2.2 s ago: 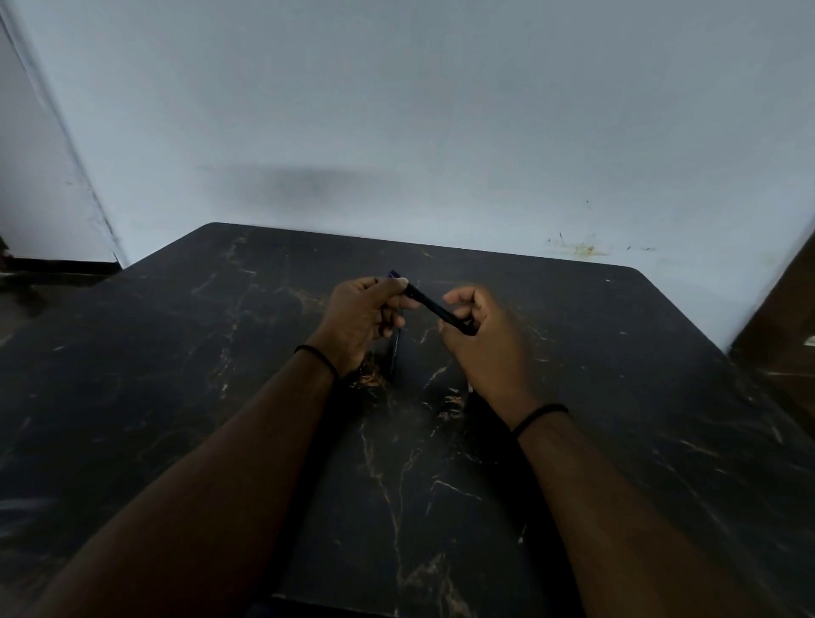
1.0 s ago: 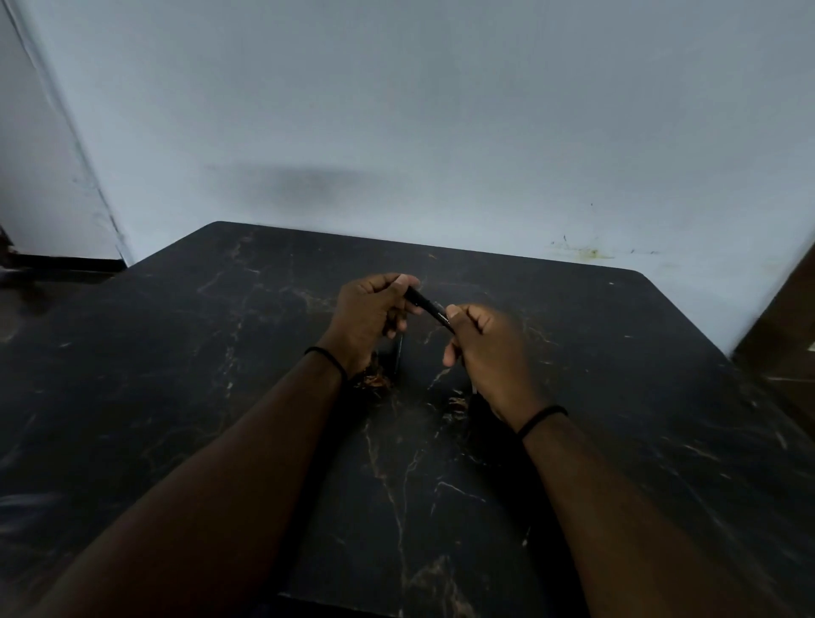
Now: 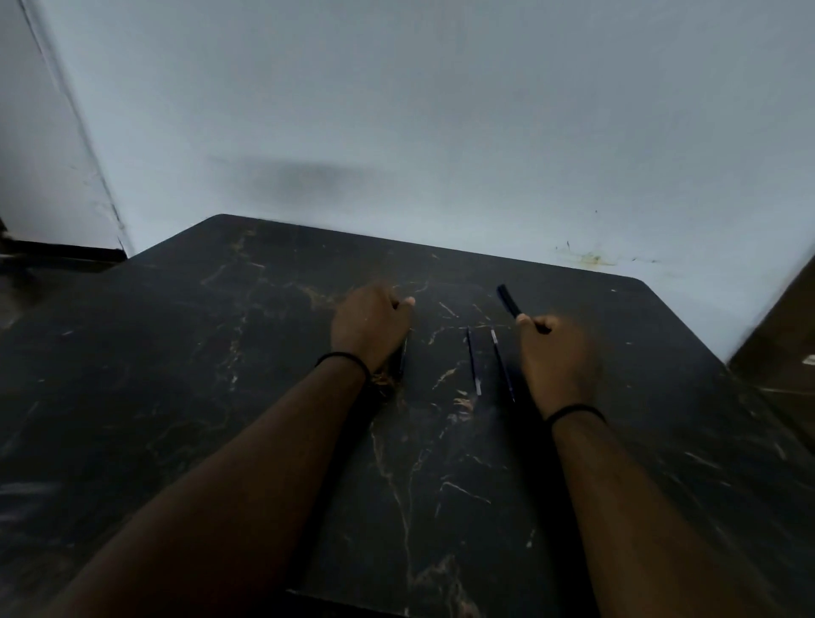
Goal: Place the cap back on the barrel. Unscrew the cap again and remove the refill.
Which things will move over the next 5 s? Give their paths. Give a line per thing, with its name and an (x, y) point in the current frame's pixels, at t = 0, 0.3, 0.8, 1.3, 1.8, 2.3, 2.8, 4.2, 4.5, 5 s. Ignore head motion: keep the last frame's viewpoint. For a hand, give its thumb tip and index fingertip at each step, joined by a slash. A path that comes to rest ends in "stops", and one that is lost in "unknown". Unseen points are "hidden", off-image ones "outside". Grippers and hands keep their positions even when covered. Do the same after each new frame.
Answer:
black capped pen: (520, 316) (514, 344) (515, 340) (531, 349) stops
black pen barrel: (402, 356) (402, 356) (413, 354) (425, 333) (469, 342) (452, 329) (445, 324) (467, 320) (451, 327) (448, 335)
black pen cap: hidden (409, 312) (413, 313) (423, 280) (468, 274) (415, 295) (412, 289) hidden hidden hidden
black pen grip section with blue tip: hidden hidden hidden hidden hidden hidden hidden (452, 280) (435, 284) (425, 289)
left hand: (410, 294)/(391, 326) (417, 310)/(394, 330) (413, 312)/(395, 333) (423, 288)/(410, 317) (456, 287)/(457, 318) (428, 269)/(418, 315) (418, 268)/(412, 308) (450, 285)/(461, 296) (432, 277)/(456, 278) (419, 273)/(440, 281)
right hand: (527, 311)/(524, 336) (520, 336)/(525, 363) (516, 332)/(524, 360) (516, 294)/(511, 302) (469, 300)/(458, 313) (435, 319)/(439, 342) (428, 311)/(448, 353) (459, 306)/(452, 309) (447, 308)/(424, 327) (434, 312)/(423, 334)

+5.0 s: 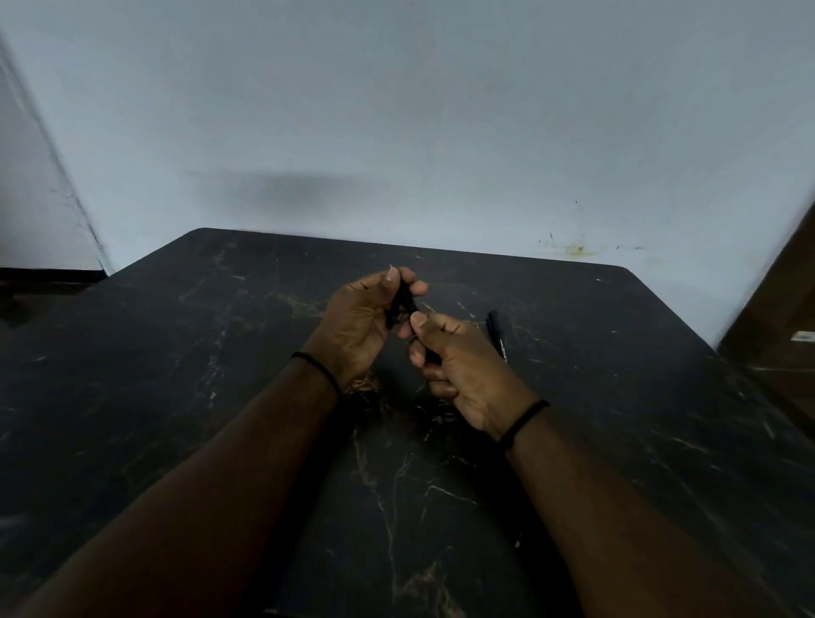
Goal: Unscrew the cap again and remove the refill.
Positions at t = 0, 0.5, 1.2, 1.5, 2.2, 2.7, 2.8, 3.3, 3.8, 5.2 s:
black pen barrel: (423, 335) (423, 324) (424, 324) (427, 328) (430, 326) (433, 334) (431, 335) (458, 329) (459, 326) (431, 307)
black pen grip section with blue tip: (402, 291) (403, 286) (407, 286) (411, 290) (408, 289) (393, 284) (381, 283) (418, 318) hidden (412, 298)
blue ink refill: hidden hidden hidden hidden hidden (408, 312) (405, 315) (485, 266) (492, 262) (440, 259)
left hand: (395, 274)/(416, 281) (398, 273)/(411, 277) (408, 276)/(418, 286) (410, 279)/(420, 287) (412, 276)/(420, 289) (388, 267)/(397, 279) (374, 261)/(384, 273) (435, 292)/(433, 309) (454, 312)/(463, 315) (429, 302)/(432, 298)
right hand: (412, 313)/(402, 336) (422, 310)/(407, 321) (414, 305)/(408, 313) (409, 323)/(423, 319) (412, 306)/(410, 318) (417, 323)/(409, 344) (415, 325)/(409, 348) (474, 276)/(467, 282) (480, 275)/(477, 279) (484, 341)/(503, 339)

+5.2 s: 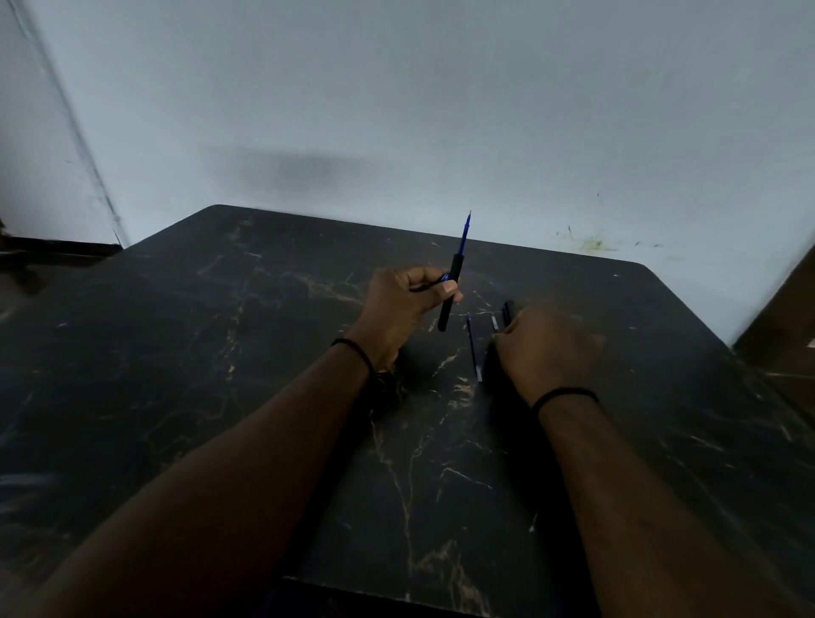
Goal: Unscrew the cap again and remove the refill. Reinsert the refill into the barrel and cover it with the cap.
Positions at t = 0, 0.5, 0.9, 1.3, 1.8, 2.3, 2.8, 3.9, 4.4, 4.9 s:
black pen barrel: (450, 293) (451, 294) (452, 301) (460, 310) (430, 286) (433, 288) (440, 289) (458, 291) (469, 304) (457, 315)
black pen grip section with blue tip: (432, 283) (433, 285) (437, 290) (443, 303) (415, 281) (418, 283) (421, 290) (432, 294) (418, 268) (402, 273)
blue ink refill: (462, 245) (465, 245) (474, 255) (493, 273) (485, 338) (475, 348) stops
blue ink refill: (497, 329) (487, 325) (526, 272) (526, 276) (507, 289) (500, 287) (523, 255) (498, 260) (493, 261) (428, 299)
left hand: (448, 287)/(452, 284) (448, 289)/(449, 284) (451, 298)/(453, 286) (460, 311)/(465, 301) (431, 284)/(431, 279) (433, 287)/(434, 279) (438, 291)/(439, 275) (452, 299)/(458, 288) (432, 268)/(435, 265) (392, 248)/(402, 258)
right hand: (501, 330)/(520, 330) (484, 326)/(508, 332) (517, 282)/(525, 273) (491, 264)/(495, 265) (486, 276)/(496, 307) (481, 267)/(492, 292) (520, 252)/(495, 253) (486, 261)/(484, 257) (480, 266)/(477, 265) (432, 304)/(433, 298)

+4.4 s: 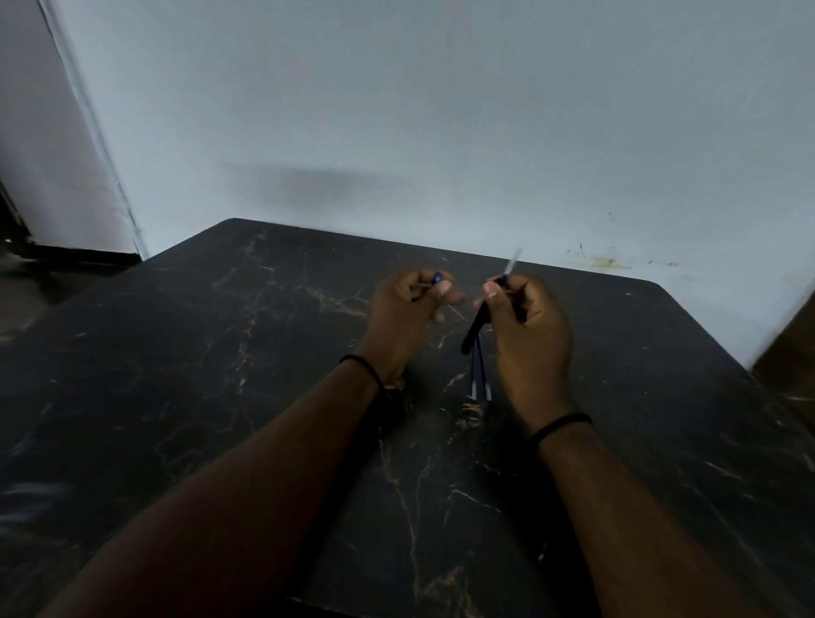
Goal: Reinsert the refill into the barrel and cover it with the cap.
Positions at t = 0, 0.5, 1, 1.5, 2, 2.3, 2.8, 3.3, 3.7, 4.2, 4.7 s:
black pen barrel: (479, 322) (466, 333) (468, 336) (466, 337) (476, 329) (483, 335) (485, 334) (463, 319) (469, 320) (471, 305) (482, 320)
black pen grip section with blue tip: (428, 285) (413, 290) (416, 291) (416, 290) (440, 316) (467, 316) (464, 329) (444, 316) (448, 317) (451, 304) (413, 289)
blue ink refill: (503, 280) (438, 317) (440, 318) (441, 318) (509, 284) (517, 286) (553, 291) (550, 265) (551, 263) (498, 258) (450, 296)
left hand: (443, 286)/(446, 283) (403, 265)/(412, 275) (408, 268)/(418, 276) (409, 270)/(419, 277) (453, 292)/(459, 299) (476, 323)/(482, 315) (476, 344)/(477, 328) (456, 329)/(458, 310) (459, 330)/(463, 313) (464, 318)/(464, 300) (406, 266)/(413, 273)
right hand: (491, 285)/(487, 284) (442, 322)/(443, 315) (445, 323)/(445, 328) (443, 326)/(449, 333) (493, 288)/(502, 284) (503, 287)/(511, 294) (574, 273)/(581, 273) (519, 286)/(519, 256) (521, 285)/(514, 262) (494, 285)/(498, 275) (462, 307)/(457, 295)

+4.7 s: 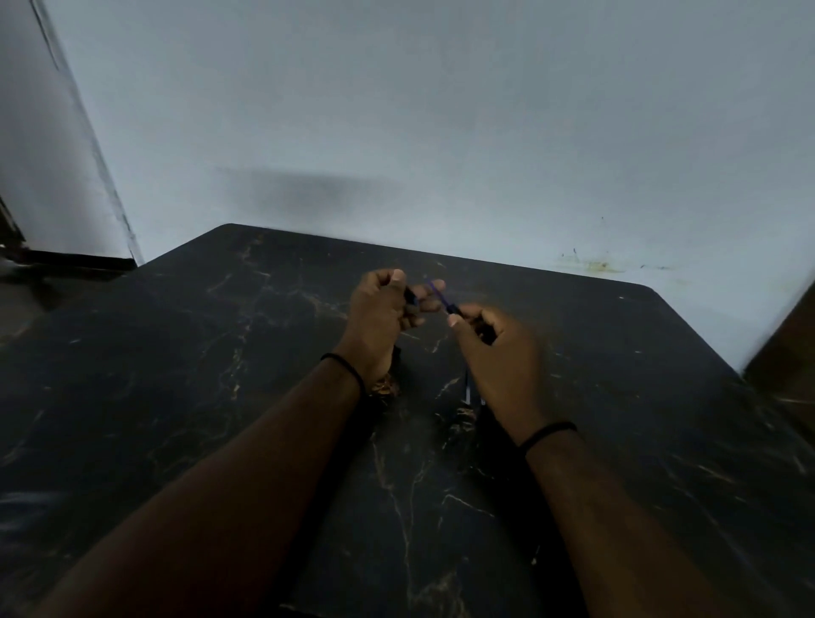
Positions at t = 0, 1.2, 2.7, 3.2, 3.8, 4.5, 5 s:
black pen grip section with blue tip: (407, 294) (431, 300) (436, 302) (436, 303) (432, 300) (431, 302) (449, 288)
left hand: (400, 272)/(407, 279) (432, 283)/(430, 297) (433, 292)/(436, 300) (432, 292)/(436, 300) (431, 293)/(433, 299) (428, 294)/(433, 299) (384, 279)/(357, 326)
right hand: (455, 312)/(451, 300) (445, 328)/(455, 314) (447, 332)/(468, 323) (451, 328)/(467, 331) (445, 324)/(455, 325) (449, 327)/(455, 347) (462, 316)/(458, 338)

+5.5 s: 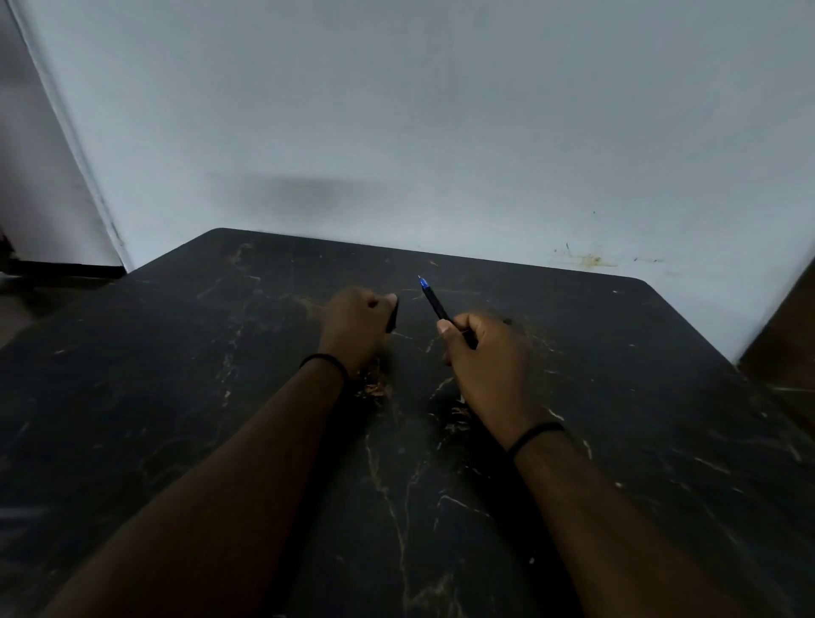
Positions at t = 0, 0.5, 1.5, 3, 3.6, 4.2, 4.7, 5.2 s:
black pen barrel: (455, 327) (458, 328) (443, 333) (443, 338) (447, 336) (497, 315) (536, 357) (529, 364)
black pen cap: (392, 315) (395, 294) (394, 293) (409, 309) (418, 310) (471, 285) (534, 333) (532, 336)
black pen grip section with blue tip: (429, 292) (423, 305) (410, 311) hidden hidden hidden hidden hidden
left hand: (390, 292)/(386, 323) (382, 290)/(397, 300) (383, 286)/(404, 293) (400, 293)/(411, 295) (409, 297)/(421, 297) (421, 292)/(424, 301) (443, 320)/(440, 334) (446, 326)/(441, 336)
right hand: (444, 319)/(446, 335) (451, 322)/(448, 330) (437, 332)/(438, 341) (432, 335)/(430, 344) (435, 332)/(440, 343) (489, 313)/(491, 327) (534, 346)/(543, 366) (537, 343)/(545, 371)

